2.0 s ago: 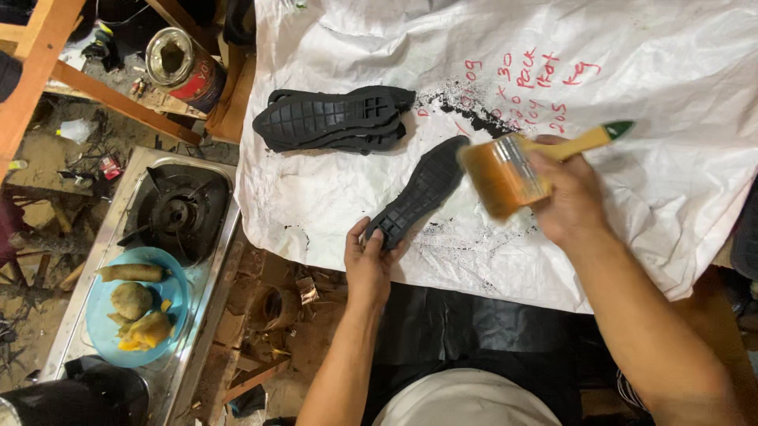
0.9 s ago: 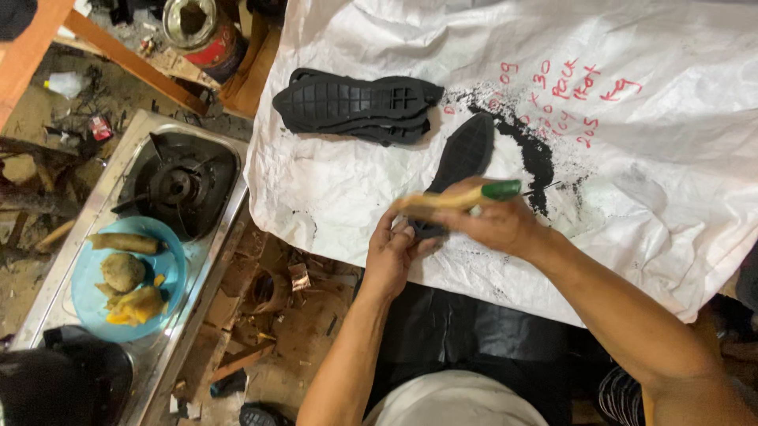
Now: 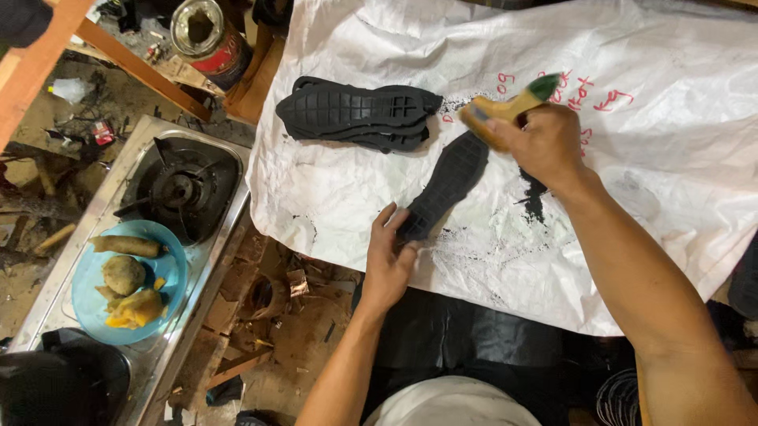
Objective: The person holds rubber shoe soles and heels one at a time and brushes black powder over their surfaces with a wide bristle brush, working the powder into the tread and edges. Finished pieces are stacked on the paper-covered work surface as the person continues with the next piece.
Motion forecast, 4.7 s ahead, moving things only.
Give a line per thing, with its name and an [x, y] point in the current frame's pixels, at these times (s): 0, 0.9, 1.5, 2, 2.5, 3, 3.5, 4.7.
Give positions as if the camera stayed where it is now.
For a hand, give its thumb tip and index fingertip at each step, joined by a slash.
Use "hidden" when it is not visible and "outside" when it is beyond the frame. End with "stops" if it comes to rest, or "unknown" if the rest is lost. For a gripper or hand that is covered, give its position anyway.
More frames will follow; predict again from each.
wide bristle brush with green-tipped wooden handle: [503, 111] [437, 185] [451, 157] [512, 100] [528, 114] [465, 128] [444, 237] [525, 195]
black rubber shoe sole: [445, 186] [439, 181] [435, 189] [441, 190] [427, 185] [433, 190] [436, 177] [439, 189]
left hand: [408, 246]/[404, 211] [397, 228]/[404, 213] [394, 226]/[396, 214] [406, 233]/[396, 211] [381, 217]/[398, 218] [395, 232]/[401, 221] [394, 226]/[409, 215] [397, 230]/[405, 188]
right hand: [492, 121]/[499, 115] [435, 192]/[440, 178] [457, 154]/[464, 141] [492, 115]/[504, 116] [502, 124]/[506, 113] [461, 138]/[466, 132] [454, 244]/[444, 228] [513, 196]/[515, 186]

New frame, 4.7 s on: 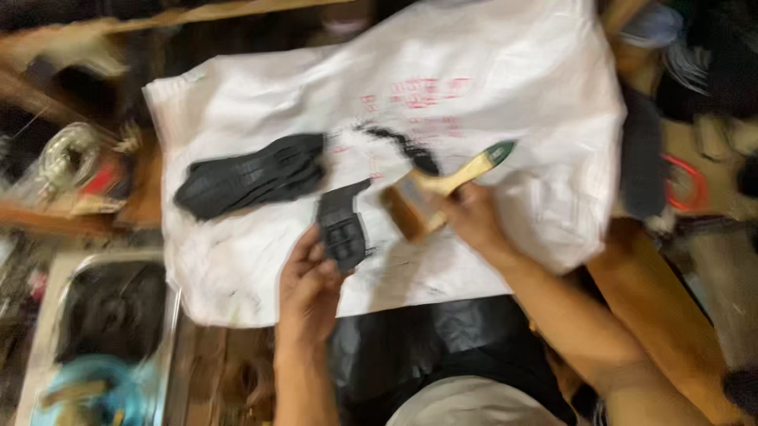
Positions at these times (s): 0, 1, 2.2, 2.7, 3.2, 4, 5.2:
wide bristle brush with green-tipped wooden handle: [438, 189] [396, 266] [445, 273] [455, 258] [456, 185] [372, 183] [383, 131]
black rubber shoe sole: [341, 220] [615, 152] [637, 161] stops
black rubber shoe sole: [249, 175] [249, 175] [249, 175] [264, 163] [352, 195] [370, 196] [368, 208]
left hand: [331, 268]/[328, 226] [591, 213]/[590, 188] [461, 172]/[457, 140] [277, 129]/[266, 125] [329, 253]/[319, 241] [353, 261]/[346, 244] [350, 268]/[342, 248]
right hand: [427, 194]/[428, 184] [392, 271]/[391, 280] [441, 278]/[437, 269] [451, 264]/[445, 251] [442, 194]/[442, 185] [373, 194]/[375, 178] [380, 138]/[395, 133]

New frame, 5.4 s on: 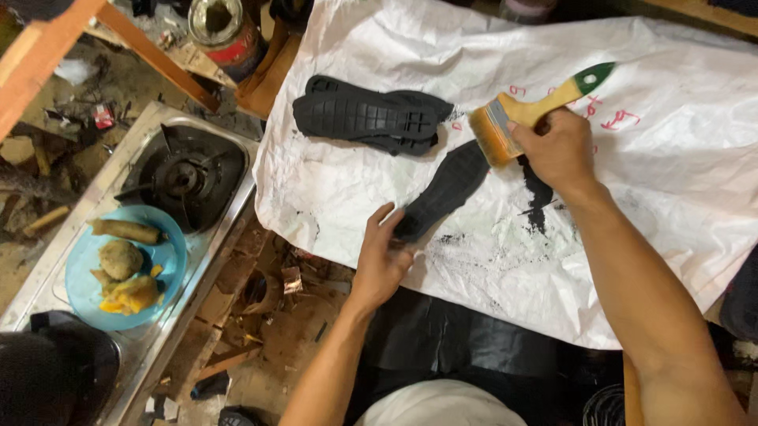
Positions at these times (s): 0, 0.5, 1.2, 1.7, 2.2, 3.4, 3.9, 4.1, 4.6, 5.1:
wide bristle brush with green-tipped wooden handle: [527, 116] [517, 149] [464, 165] [488, 132] [534, 122] [520, 171] [485, 179] [478, 176] [471, 178] [469, 180]
black rubber shoe sole: [443, 189] [442, 186] [433, 190] [434, 189] [436, 182] [407, 211] [699, 300] outside [710, 251] [730, 258]
left hand: [404, 249]/[401, 214] [389, 220]/[395, 206] [392, 231]/[401, 224] [392, 227]/[397, 219] [395, 221]/[400, 217] [384, 247]/[387, 206] [625, 311]/[640, 253] [753, 304]/outside [667, 294]/[662, 265] [682, 302]/[676, 270]
right hand: [512, 127]/[522, 123] [493, 165]/[496, 154] [443, 184]/[443, 175] [476, 144]/[487, 145] [515, 132]/[519, 124] [501, 177]/[512, 175] [475, 186]/[486, 189] [469, 181]/[481, 188] [463, 186]/[471, 196] [461, 188]/[470, 198]

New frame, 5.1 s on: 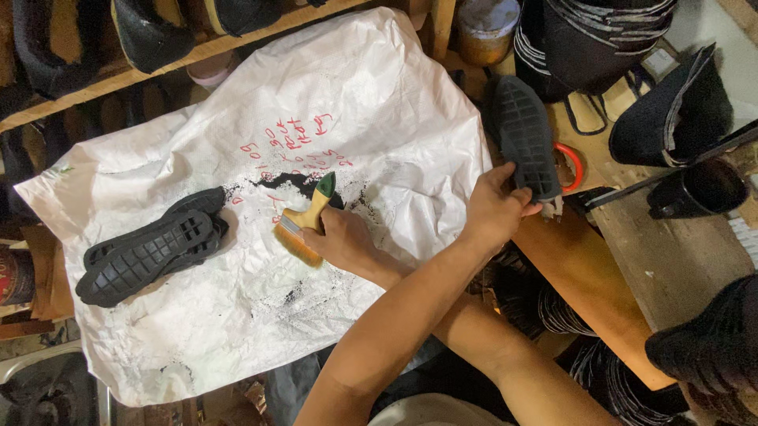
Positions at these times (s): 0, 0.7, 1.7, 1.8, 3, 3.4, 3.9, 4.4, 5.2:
wide bristle brush with green-tipped wooden handle: [307, 220] [310, 221] [340, 206] [347, 198] [275, 184] [299, 267] [277, 212] [290, 146] [274, 194]
black rubber shoe sole: [525, 137] [521, 135] [517, 170] stops
black rubber shoe sole: [147, 258] [147, 258] [144, 228] [169, 222] [299, 236] [294, 223] [296, 234] [295, 238] [281, 249]
left hand: [524, 192]/[510, 168] [522, 186]/[509, 165] [162, 198]/[144, 194] [109, 229]/[89, 235] [287, 294]/[282, 278] [289, 289]/[283, 273] [292, 298]/[286, 282] [288, 303]/[281, 288] [270, 297]/[272, 280]
right hand: [304, 232]/[321, 232] [309, 233]/[327, 232] [331, 220]/[343, 209] [337, 213]/[344, 204] [273, 206]/[279, 193] [300, 256]/[293, 250] [279, 229]/[280, 212] [286, 170]/[306, 161] [266, 216]/[266, 203]

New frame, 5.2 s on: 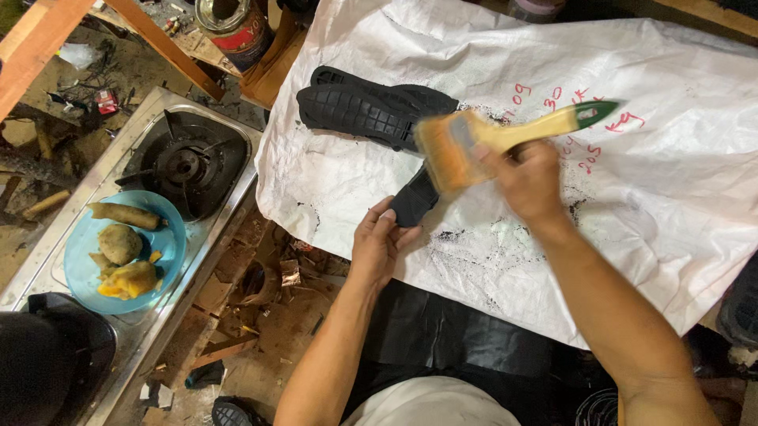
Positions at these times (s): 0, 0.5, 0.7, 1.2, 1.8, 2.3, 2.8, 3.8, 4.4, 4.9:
wide bristle brush with green-tipped wooden handle: [497, 141] [469, 154] [474, 148] [445, 187] [504, 139] [555, 123] [492, 138] [493, 163] [476, 169] [475, 169]
black rubber shoe sole: [429, 183] [434, 188] [432, 188] [438, 185] [434, 187] [434, 182] [439, 190] [552, 231] outside [707, 260]
left hand: [391, 213]/[396, 200] [396, 220]/[401, 209] [395, 221]/[397, 208] [395, 223]/[396, 210] [386, 218]/[386, 203] [384, 202]/[392, 207] [393, 218]/[400, 207] [476, 267]/[495, 198] [720, 291]/[722, 246] [641, 299]/[641, 270]
right hand: [477, 153]/[478, 142] [459, 164]/[472, 166] [473, 152]/[486, 150] [444, 200]/[453, 194] [504, 146]/[521, 152] [531, 131]/[535, 126] [473, 152]/[481, 150] [478, 177]/[489, 181] [467, 173]/[477, 181] [466, 176]/[474, 186]

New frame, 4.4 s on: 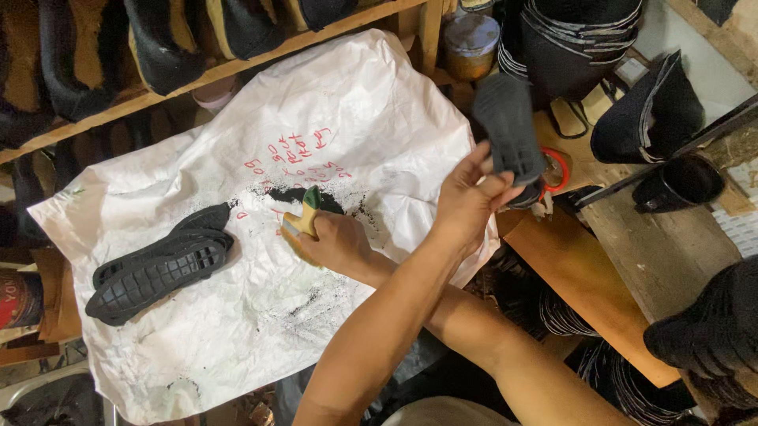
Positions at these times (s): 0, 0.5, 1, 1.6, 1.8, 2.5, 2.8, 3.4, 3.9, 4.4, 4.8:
wide bristle brush with green-tipped wooden handle: [304, 225] [303, 226] [307, 229] [310, 232] [312, 229] [338, 216] [344, 214] [344, 189] [284, 252] [291, 178] [279, 191]
black rubber shoe sole: [509, 128] [502, 151] [499, 138] [506, 149] [510, 144] [516, 157] [516, 157] hidden hidden hidden hidden
black rubber shoe sole: [156, 279] [156, 279] [156, 279] [156, 279] [156, 279] [167, 275] [103, 265] [277, 253] [275, 254] [280, 263] [279, 265]
left hand: [506, 177]/[489, 142] [494, 211]/[484, 187] [494, 191]/[484, 165] [509, 200]/[493, 182] [519, 190]/[500, 172] [230, 256]/[229, 223] [163, 240]/[109, 235] [271, 315]/[269, 298] [289, 303]/[287, 288] [289, 309]/[284, 294] [290, 311]/[285, 295]
right hand: [299, 234]/[315, 231] [299, 238]/[315, 237] [304, 239]/[319, 237] [307, 242]/[325, 244] [309, 241]/[327, 243] [330, 229]/[349, 228] [334, 227]/[351, 225] [329, 207]/[341, 202] [282, 261]/[295, 255] [279, 204]/[300, 195] [279, 210]/[295, 201]

